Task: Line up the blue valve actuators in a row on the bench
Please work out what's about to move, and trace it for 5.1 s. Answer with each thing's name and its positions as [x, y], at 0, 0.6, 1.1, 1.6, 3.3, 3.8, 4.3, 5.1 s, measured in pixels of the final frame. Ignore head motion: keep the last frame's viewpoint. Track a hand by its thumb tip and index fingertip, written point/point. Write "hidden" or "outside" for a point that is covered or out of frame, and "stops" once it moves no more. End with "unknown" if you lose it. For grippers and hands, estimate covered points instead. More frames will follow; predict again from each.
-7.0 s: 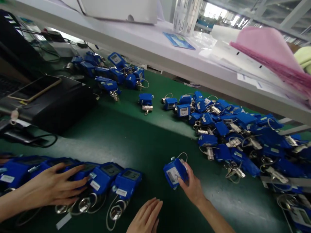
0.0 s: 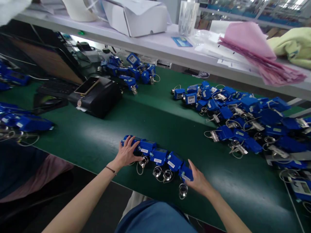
blue valve actuator: [130, 144] [124, 145] [102, 142] [52, 136] hidden hidden hidden [24, 131]
blue valve actuator: [146, 150] [141, 150] [122, 146] [80, 140] hidden hidden hidden [50, 132]
blue valve actuator: [159, 159] [154, 159] [135, 154] [96, 146] hidden hidden hidden [65, 136]
blue valve actuator: [174, 163] [169, 163] [150, 156] [112, 147] hidden hidden hidden [82, 139]
blue valve actuator: [186, 173] [177, 169] [160, 160] [121, 152] hidden hidden hidden [101, 145]
blue valve actuator: hidden hidden hidden hidden [186, 97] [187, 103] [187, 109] [171, 170]
left hand: [142, 158]/[140, 141] [142, 159]/[138, 142] [122, 154]/[118, 139] [80, 147]/[77, 134] [162, 114]/[164, 109] unknown
right hand: [186, 180]/[188, 160] [175, 175]/[176, 157] [160, 166]/[160, 152] [121, 155]/[124, 143] [185, 101]/[189, 96] unknown

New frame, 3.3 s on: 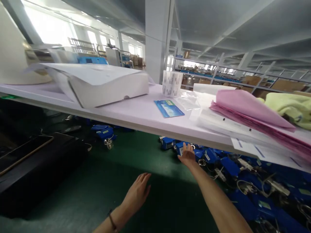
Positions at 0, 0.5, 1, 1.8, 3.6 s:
blue valve actuator: hidden hidden [158, 169] hidden outside
blue valve actuator: [181, 149] [183, 158] [185, 169] outside outside

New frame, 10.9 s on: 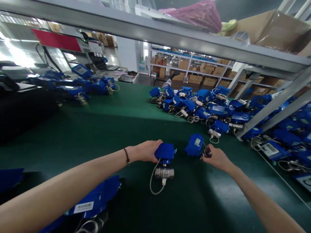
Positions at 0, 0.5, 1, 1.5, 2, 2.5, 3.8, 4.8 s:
blue valve actuator: [165, 156] [157, 162] [167, 157] [175, 153] [183, 158] [182, 159] [177, 190] [144, 202]
blue valve actuator: [195, 146] [199, 168] [202, 172] [208, 163] [202, 161] [203, 162] [212, 199] [170, 201]
left hand: [159, 164]/[163, 143] [171, 155]/[165, 146] unknown
right hand: [203, 157]/[207, 151] [211, 176]/[208, 184] [200, 177]/[212, 157] [213, 159]/[213, 154] [208, 152]/[203, 150] [207, 151]/[207, 168] [219, 184]/[213, 210] [168, 217]/[169, 191]

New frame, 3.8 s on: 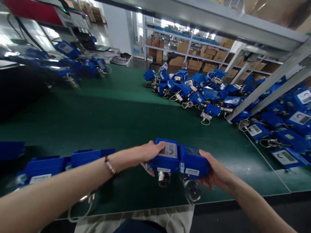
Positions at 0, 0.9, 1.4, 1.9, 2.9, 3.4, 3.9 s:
blue valve actuator: [164, 159] [136, 167] [118, 156] stops
blue valve actuator: [193, 164] [159, 167] [142, 163] stops
blue valve actuator: [211, 112] [211, 112] [211, 112] [210, 108] [204, 128] [195, 143] [220, 145]
blue valve actuator: hidden hidden [195, 99] [195, 99] [198, 101] [174, 132] [177, 138]
left hand: [164, 144]/[160, 148] [128, 188]/[142, 154] unknown
right hand: [199, 152]/[193, 171] [155, 176]/[157, 160] [155, 153]/[156, 138] [205, 105]/[208, 102] [204, 127]/[208, 119] [197, 146]/[197, 135] [226, 147]/[226, 139]

